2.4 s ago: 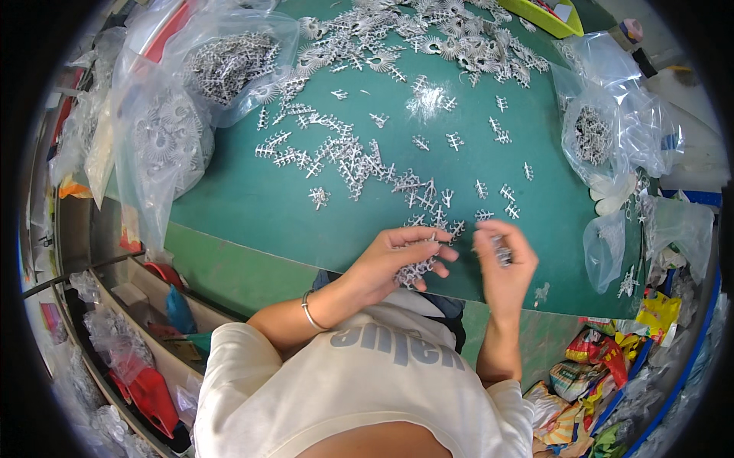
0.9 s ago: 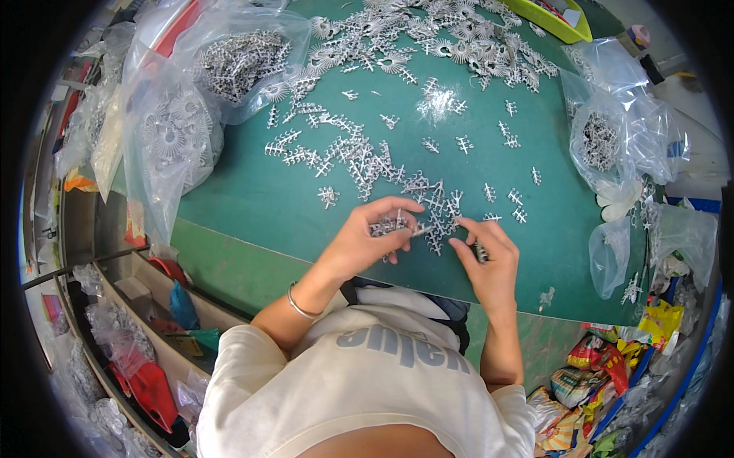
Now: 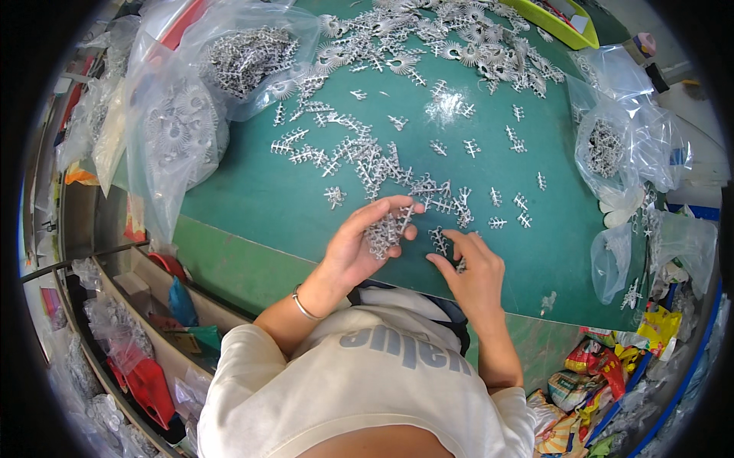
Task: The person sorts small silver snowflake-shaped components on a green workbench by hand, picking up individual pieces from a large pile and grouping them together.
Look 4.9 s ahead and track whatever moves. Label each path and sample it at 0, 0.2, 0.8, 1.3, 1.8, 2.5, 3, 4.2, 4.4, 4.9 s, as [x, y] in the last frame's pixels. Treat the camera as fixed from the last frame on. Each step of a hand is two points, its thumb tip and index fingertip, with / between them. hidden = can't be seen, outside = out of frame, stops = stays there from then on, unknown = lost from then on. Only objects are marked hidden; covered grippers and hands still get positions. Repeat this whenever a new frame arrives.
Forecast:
bunch of silver snowflake pieces: [387, 232] [392, 236] [386, 238] [403, 251] [422, 258] [434, 230] [404, 178] hidden hidden hidden
small bunch of silver snowflake pieces: [461, 264] [463, 262] [465, 261] [497, 263] [472, 254] hidden hidden hidden hidden hidden
few silver snowflake pieces: hidden hidden hidden hidden hidden hidden hidden [464, 205] [495, 205] [526, 220]
left hand: [384, 204]/[408, 195] [391, 211]/[414, 196] [399, 222]/[411, 203] [406, 214]/[432, 215] [436, 232]/[454, 226] [429, 201]/[458, 196] [386, 157]/[400, 154] [422, 208]/[432, 185] [414, 213]/[425, 196] [415, 205]/[424, 177]
right hand: [442, 253]/[452, 239] [447, 247]/[453, 241] [448, 253]/[455, 246] [505, 242]/[492, 242] [447, 247]/[452, 239] [405, 227]/[423, 202] [430, 229]/[460, 183] [462, 225]/[472, 207] [488, 220]/[501, 208] [518, 225]/[529, 218]

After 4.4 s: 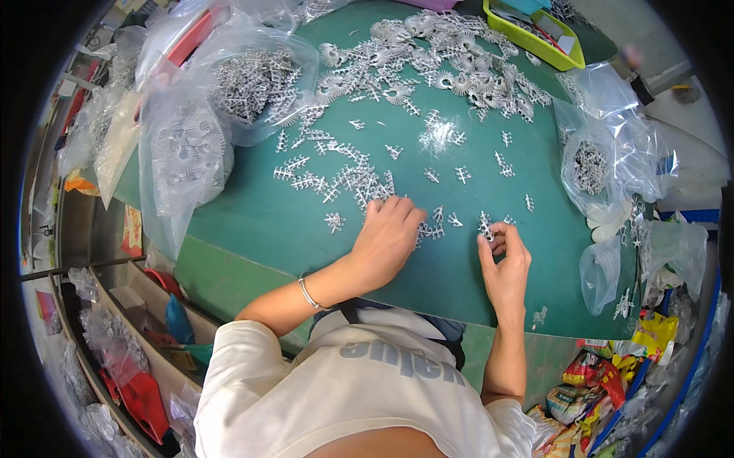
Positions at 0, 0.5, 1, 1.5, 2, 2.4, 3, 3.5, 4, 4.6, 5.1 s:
bunch of silver snowflake pieces: hidden [410, 219] [403, 219] [420, 237] [432, 252] [441, 256] [432, 264] [393, 230] [419, 273] [381, 264] [370, 265]
few silver snowflake pieces: [485, 227] [515, 240] [519, 244] [477, 263] [465, 256] [472, 260] [469, 264] [481, 275] [479, 264] [453, 229] [433, 203]
left hand: [408, 236]/[419, 220] [409, 228]/[418, 202] [400, 225]/[419, 200] [422, 249]/[437, 216] [424, 264]/[438, 242] [427, 268]/[438, 249] [426, 269]/[433, 251] [411, 254]/[413, 219] [432, 246]/[449, 248] [381, 259]/[387, 237] [374, 242]/[390, 231]
right hand: [478, 241]/[491, 229] [508, 245]/[518, 238] [533, 248]/[520, 224] [448, 260]/[454, 240] [442, 256]/[447, 258] [448, 261]/[455, 260] [449, 258]/[451, 261] [486, 252]/[474, 257] [458, 269]/[457, 247] [404, 182]/[407, 172] [439, 199]/[435, 187]

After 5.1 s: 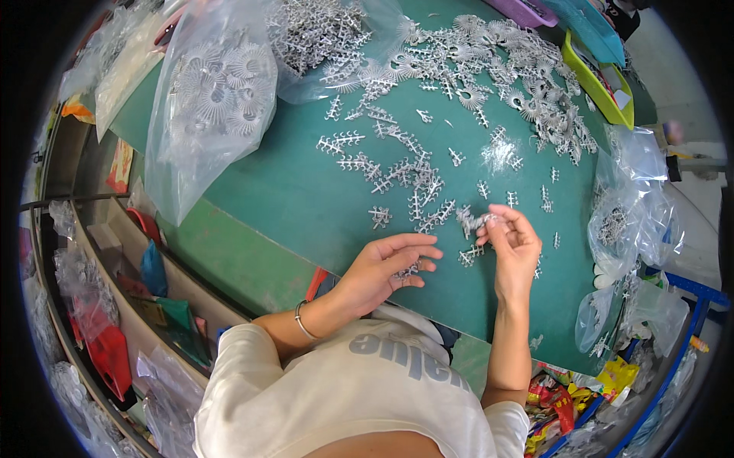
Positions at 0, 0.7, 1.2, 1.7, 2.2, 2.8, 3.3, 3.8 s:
bunch of silver snowflake pieces: [407, 269] [410, 280] [394, 273] [402, 283] [398, 270] [376, 245] [352, 217] [371, 215]
left hand: [418, 248]/[433, 238] [425, 253]/[439, 266] [397, 242]/[408, 260] [408, 243]/[410, 266] [417, 266]/[425, 256] [415, 230]/[421, 217] [340, 196]/[359, 195] [379, 214]/[380, 199]
right hand: [488, 219]/[487, 206] [465, 250]/[470, 241] [495, 243]/[499, 242] [492, 251]/[499, 240] [459, 227]/[457, 208] [467, 224]/[467, 196] [450, 218]/[460, 203] [461, 204]/[461, 192]

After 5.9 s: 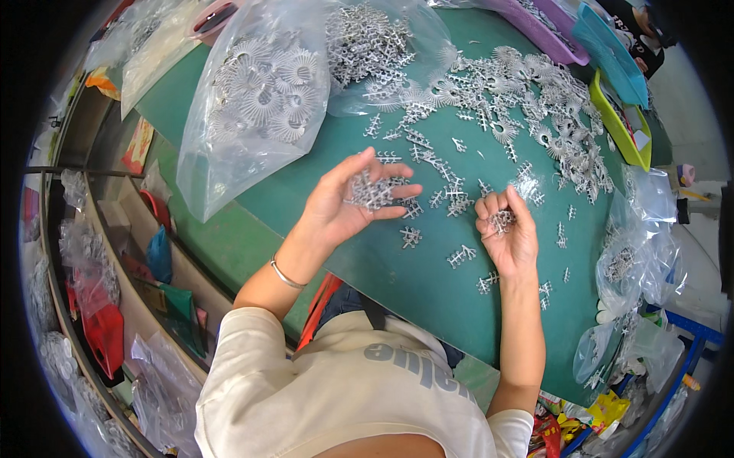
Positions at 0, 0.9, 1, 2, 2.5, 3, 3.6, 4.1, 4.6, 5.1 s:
bunch of silver snowflake pieces: [372, 191] hidden hidden [355, 203] [352, 211] [370, 202] [387, 192] [423, 231] [446, 234] [364, 23]
small bunch of silver snowflake pieces: [501, 221] [480, 215] [480, 206] [475, 197] [472, 188] [451, 186] [477, 220] [480, 237] hidden hidden
left hand: [371, 152]/[382, 172] [393, 208]/[405, 184] [391, 208]/[404, 186] [366, 188]/[378, 173] [360, 190]/[368, 184] [372, 174]/[368, 153] [398, 195]/[400, 178] [437, 222]/[447, 213] [449, 198]/[463, 205] [335, 13]/[358, 20]
right hand: [511, 187]/[497, 193] [458, 202]/[464, 192] [455, 195]/[459, 185] [471, 166]/[455, 148] [452, 180]/[453, 148] [446, 164]/[445, 163] [483, 194]/[469, 184] [494, 214]/[486, 202] [425, 253]/[458, 207] [489, 254]/[509, 236]

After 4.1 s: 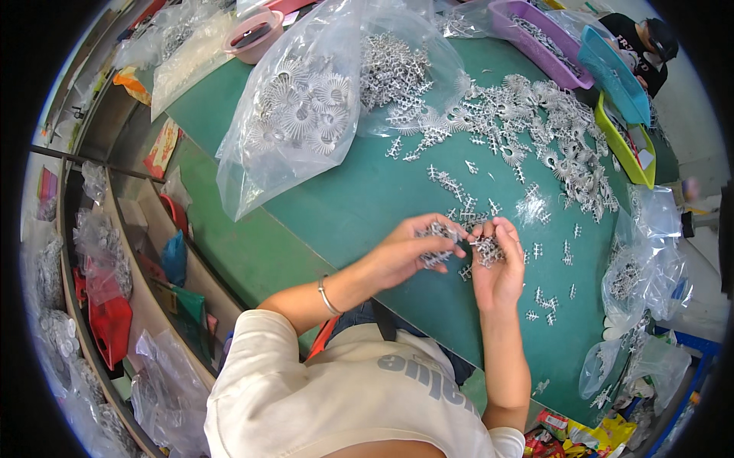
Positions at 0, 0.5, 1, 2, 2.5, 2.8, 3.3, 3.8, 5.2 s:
bunch of silver snowflake pieces: [436, 244] [457, 246] [387, 52] hidden hidden hidden hidden hidden hidden
few silver snowflake pieces: hidden hidden hidden [573, 291] [573, 291] [575, 285] [579, 274] hidden [585, 280]
left hand: [449, 235]/[458, 228] [460, 214]/[473, 221] [362, 42]/[381, 49] [460, 237]/[478, 204] [454, 224]/[470, 195] [465, 227]/[483, 200] [473, 222]/[489, 202] [471, 195]/[483, 179] [522, 196]/[542, 180]
right hand: [502, 229]/[495, 219] [437, 262]/[467, 220] [496, 264]/[514, 247] [550, 322]/[568, 309] [561, 294]/[581, 274] [548, 285]/[559, 269] [573, 276]/[578, 265] [561, 262]/[571, 258] [593, 261]/[582, 272]

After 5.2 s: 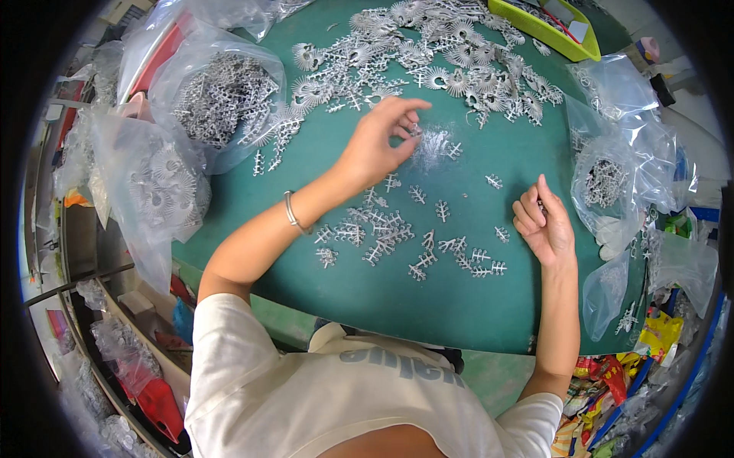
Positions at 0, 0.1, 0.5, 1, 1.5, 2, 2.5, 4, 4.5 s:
few silver snowflake pieces: [541, 206] [534, 207] [536, 209] [532, 226] [535, 224] hidden hidden [489, 167] [445, 151]
few silver snowflake pieces: [414, 131] [412, 134] [359, 141] [372, 123] [221, 107] hidden hidden hidden hidden
few silver snowflake pieces: hidden hidden hidden hidden hidden hidden [319, 188] [390, 177] [374, 152]
left hand: [413, 139]/[429, 110] [408, 135]/[419, 104] [372, 129]/[383, 106] [397, 123]/[400, 122] [219, 112]/[217, 85] [280, 160]/[279, 140] [316, 202]/[326, 178] [394, 186]/[387, 164] [374, 148]/[395, 132]
right hand: [544, 178]/[534, 198] [533, 177]/[521, 192] [534, 178]/[519, 190] [528, 190]/[513, 196] [532, 190]/[522, 198] [546, 202]/[533, 214] [506, 240]/[513, 226] [466, 155]/[469, 147] [431, 156]/[430, 141]

